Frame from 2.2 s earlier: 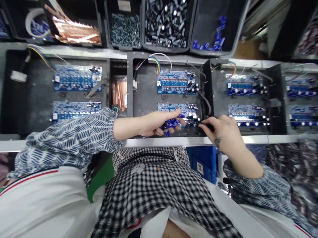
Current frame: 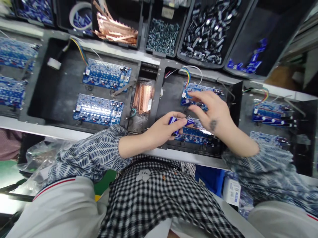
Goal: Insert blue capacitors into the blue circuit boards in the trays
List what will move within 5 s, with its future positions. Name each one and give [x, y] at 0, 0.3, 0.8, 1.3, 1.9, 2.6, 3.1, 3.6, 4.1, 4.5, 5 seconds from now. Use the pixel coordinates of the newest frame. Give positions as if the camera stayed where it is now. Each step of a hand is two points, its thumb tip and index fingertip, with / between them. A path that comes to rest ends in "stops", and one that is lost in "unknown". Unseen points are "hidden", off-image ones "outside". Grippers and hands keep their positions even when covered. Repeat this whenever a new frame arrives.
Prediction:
handful of blue capacitors: [179, 125] [182, 128] [186, 132] [183, 131] [189, 146] [183, 176] [189, 170] [186, 169] [182, 163] [172, 163] [171, 170]
blue capacitor: [190, 122] [203, 101] [198, 103] [195, 103] stops
blue capacitor: hidden hidden hidden [188, 121] [211, 115] [208, 106] [202, 105] stops
blue capacitor: hidden hidden hidden hidden hidden [194, 172] [201, 167] [203, 139] [202, 147] hidden hidden
blue capacitor: hidden hidden hidden hidden hidden hidden hidden hidden [185, 161] [199, 140] [193, 137]
left hand: [188, 119]/[187, 120] [190, 124]/[194, 120] [198, 118]/[194, 129] [189, 113]/[186, 124] [201, 126]/[198, 138] [204, 183]/[199, 177] [211, 169]/[196, 167] [193, 164]/[197, 167] [187, 155]/[190, 163] [182, 152]/[182, 167] [180, 158]/[174, 175]
right hand: [187, 107]/[183, 100] [199, 105]/[197, 103] [197, 104]/[193, 103] [195, 104]/[191, 101] [207, 117]/[202, 115] [201, 105]/[203, 108] [199, 171]/[195, 160] [200, 141]/[198, 138] [194, 150]/[195, 138] [192, 144]/[191, 138] [188, 140]/[189, 136]

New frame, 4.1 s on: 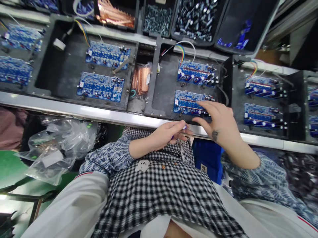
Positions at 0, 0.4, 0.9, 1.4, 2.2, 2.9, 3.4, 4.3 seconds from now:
handful of blue capacitors: [182, 130] [172, 129] [172, 132] [169, 132] [163, 132] [149, 123] hidden hidden
blue capacitor: [184, 128] [196, 109] [191, 110] [186, 111] [186, 111] hidden hidden hidden
blue capacitor: hidden hidden hidden [170, 131] [172, 124] [177, 109] hidden hidden
blue capacitor: hidden hidden hidden hidden hidden [149, 123] [122, 105] [112, 62]
left hand: [186, 121]/[189, 128] [181, 117]/[182, 131] [179, 115]/[175, 140] [175, 118]/[172, 129] [170, 117]/[169, 121] [158, 128]/[154, 127] [136, 116]/[134, 112] [126, 106]/[134, 108]
right hand: [193, 117]/[193, 107] [190, 112]/[189, 109] [186, 111]/[187, 109] [179, 121]/[181, 110] [171, 124]/[168, 120] [177, 110]/[176, 110] [120, 104]/[121, 106] [109, 64]/[109, 65]

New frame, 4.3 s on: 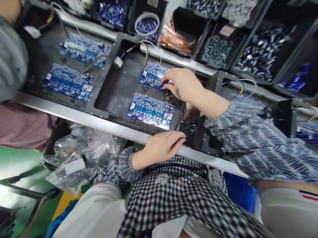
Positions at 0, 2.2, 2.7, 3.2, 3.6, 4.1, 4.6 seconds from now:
black tray with two blue circuit boards: [236, 112] [286, 140] [307, 145] outside stops
black tray with two blue circuit boards: [143, 89] [143, 89] [143, 89] [146, 92] [188, 112] [212, 120] [224, 115]
right hand: [161, 86]/[159, 86] outside unknown

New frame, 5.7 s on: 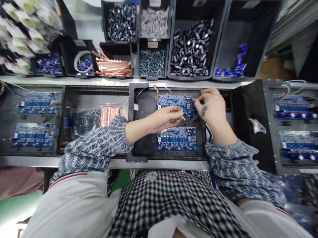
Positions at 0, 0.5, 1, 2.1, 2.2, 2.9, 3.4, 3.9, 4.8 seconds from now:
small gray components: [183, 118] [182, 116] [198, 120] [196, 133] [196, 133] hidden hidden hidden hidden
small dark green capacitors: hidden hidden hidden hidden [152, 59] [194, 119] [187, 120] [187, 120] [192, 123]
left hand: [184, 113]/[181, 111] [183, 111]/[179, 110] [169, 21]/[172, 2] unknown
right hand: [195, 101]/[196, 104] [191, 106]/[191, 99] [202, 121]/[200, 121] [198, 133]/[197, 132] [198, 133]/[197, 132] [197, 132]/[197, 126] [201, 100]/[199, 100] [197, 99]/[193, 100] [194, 124]/[191, 125]

